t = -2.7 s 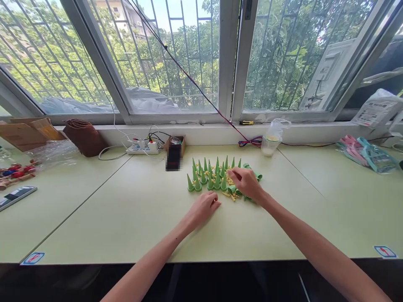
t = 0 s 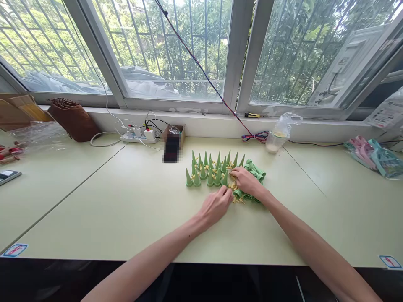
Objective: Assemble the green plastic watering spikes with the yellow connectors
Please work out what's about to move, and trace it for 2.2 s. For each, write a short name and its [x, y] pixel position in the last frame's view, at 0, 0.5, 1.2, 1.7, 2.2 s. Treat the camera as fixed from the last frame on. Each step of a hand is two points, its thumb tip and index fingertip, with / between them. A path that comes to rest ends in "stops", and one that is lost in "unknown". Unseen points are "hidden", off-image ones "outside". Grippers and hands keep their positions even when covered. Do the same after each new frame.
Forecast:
bunch of small yellow connectors: [234, 185] [235, 187] [233, 191] [233, 198] [233, 200]
left hand: [232, 196]/[230, 196] [236, 199]/[235, 188] [235, 199]/[230, 192] [241, 212]/[231, 191] [242, 213]/[234, 194]
right hand: [237, 177]/[229, 176] [237, 181]/[229, 184] [236, 181]/[230, 183] [243, 173]/[236, 175] [246, 160]/[243, 162]

